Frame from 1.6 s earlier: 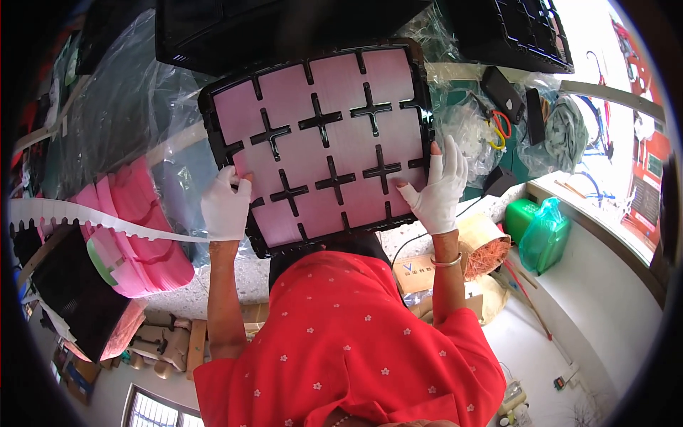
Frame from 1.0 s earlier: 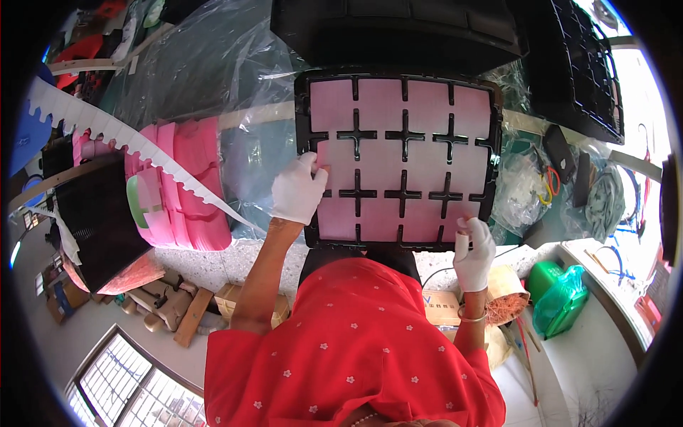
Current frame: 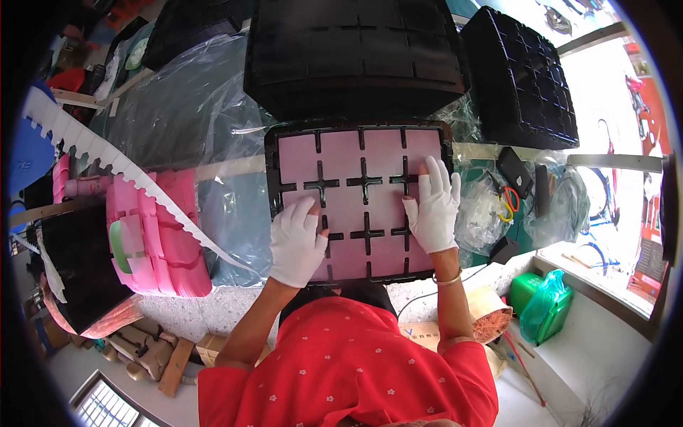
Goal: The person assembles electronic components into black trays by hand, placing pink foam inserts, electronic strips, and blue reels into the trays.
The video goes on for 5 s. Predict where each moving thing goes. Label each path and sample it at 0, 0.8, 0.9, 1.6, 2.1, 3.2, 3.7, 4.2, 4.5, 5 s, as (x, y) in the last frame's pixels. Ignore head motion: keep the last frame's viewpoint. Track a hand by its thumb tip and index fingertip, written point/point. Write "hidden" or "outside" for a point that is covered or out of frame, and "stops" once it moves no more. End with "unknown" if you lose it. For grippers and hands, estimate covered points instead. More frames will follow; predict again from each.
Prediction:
left hand: (323, 232)/(314, 208) (327, 196)/(301, 160) (327, 199)/(300, 161) (328, 197)/(302, 164) (282, 251)/(275, 222) (293, 190)/(280, 170) (296, 169)/(285, 167) (289, 166)/(287, 167) (290, 166)/(286, 162) (293, 167)/(286, 161)
right hand: (410, 197)/(422, 170) (398, 178)/(420, 147) (401, 181)/(423, 151) (399, 182)/(418, 156) (398, 229)/(405, 208) (331, 184)/(333, 165) (334, 192)/(338, 172) (324, 180)/(327, 163) (292, 149)/(283, 140) (294, 150)/(293, 142)

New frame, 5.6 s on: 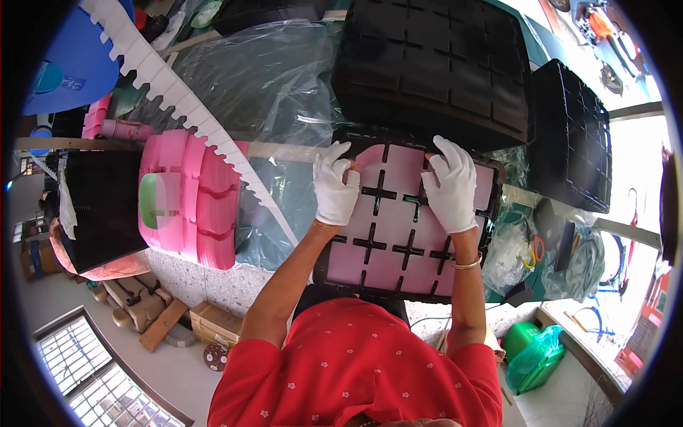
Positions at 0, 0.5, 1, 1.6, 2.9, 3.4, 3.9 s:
left hand: (353, 171)/(354, 169) (347, 165)/(347, 162) (344, 159)/(343, 155) (343, 157)/(343, 155) (343, 153)/(341, 150) (344, 152)/(342, 149) (348, 151)/(346, 148)
right hand: (428, 173)/(433, 160) (434, 178)/(441, 165) (423, 190)/(430, 175) (391, 198)/(397, 181) (475, 196)/(488, 186) (476, 196)/(488, 185) (480, 193)/(491, 182)

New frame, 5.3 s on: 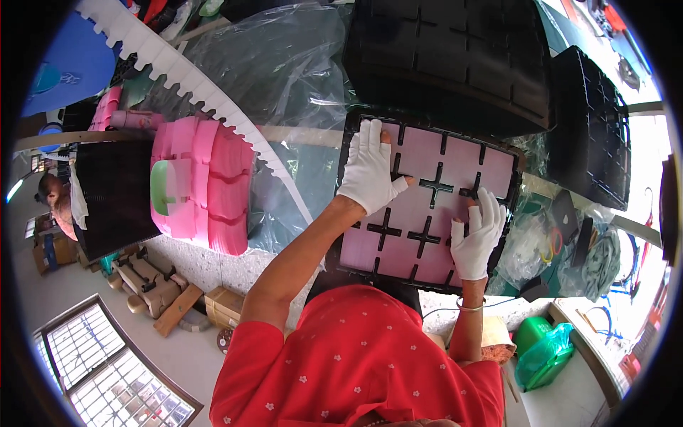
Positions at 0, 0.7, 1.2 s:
left hand: (410, 177)/(382, 131) (411, 187)/(386, 148) (234, 246)/(209, 232)
right hand: (459, 220)/(473, 203) (448, 183)/(460, 155) (344, 233)/(334, 210)

